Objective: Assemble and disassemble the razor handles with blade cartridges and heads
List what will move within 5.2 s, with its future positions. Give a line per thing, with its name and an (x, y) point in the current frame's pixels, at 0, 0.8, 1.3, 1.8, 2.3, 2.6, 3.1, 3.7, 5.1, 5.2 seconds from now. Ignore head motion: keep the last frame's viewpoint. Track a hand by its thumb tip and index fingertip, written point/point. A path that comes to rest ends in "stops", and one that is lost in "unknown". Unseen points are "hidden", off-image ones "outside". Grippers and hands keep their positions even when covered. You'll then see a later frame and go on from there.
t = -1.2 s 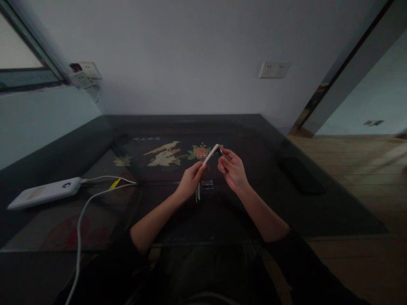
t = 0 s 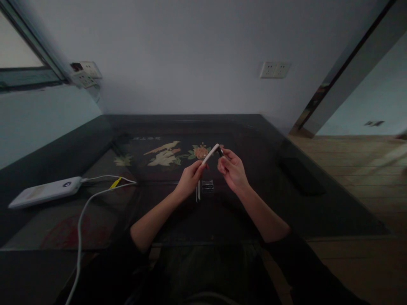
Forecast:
white razor handle: (208, 157) (199, 152) (202, 154) (200, 153) (200, 153) (199, 152) (195, 151) (194, 151) (206, 158) (206, 158)
small razor blade cartridge: (220, 152) (210, 159) (208, 163) (206, 162) (208, 159) (208, 160) (207, 162) (206, 164) (208, 170) (208, 170)
right hand: (219, 157)/(218, 152) (207, 164)/(210, 156) (204, 170)/(205, 160) (203, 169)/(205, 158) (210, 162)/(209, 159) (211, 161)/(211, 160) (210, 162)/(211, 164) (208, 166)/(209, 169) (208, 182)/(202, 168) (209, 182)/(203, 168)

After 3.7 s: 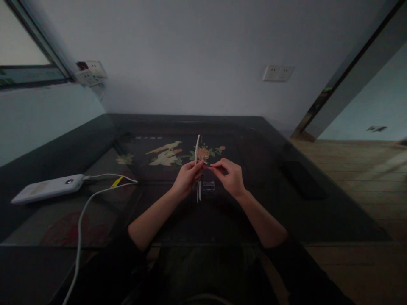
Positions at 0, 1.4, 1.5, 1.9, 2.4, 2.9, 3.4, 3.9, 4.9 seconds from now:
white razor handle: (196, 152) (208, 159) (208, 159) (208, 160) (208, 160) (207, 157) (209, 156) stops
small razor blade cartridge: (207, 165) (209, 171) (209, 171) (209, 172) (210, 173) (209, 171) (225, 152) stops
left hand: (206, 161)/(206, 168) (212, 172)/(208, 179) (212, 172)/(208, 179) (211, 173)/(206, 181) (211, 172)/(205, 180) (209, 167)/(206, 177) (209, 166)/(210, 173) (212, 168)/(210, 175) (210, 169)/(209, 176)
right hand: (210, 167)/(210, 170) (209, 183)/(204, 169) (210, 183)/(204, 169) (210, 182)/(205, 171) (210, 181)/(205, 171) (209, 178)/(207, 167) (229, 154)/(219, 153) (227, 154)/(220, 152) (225, 156)/(219, 154)

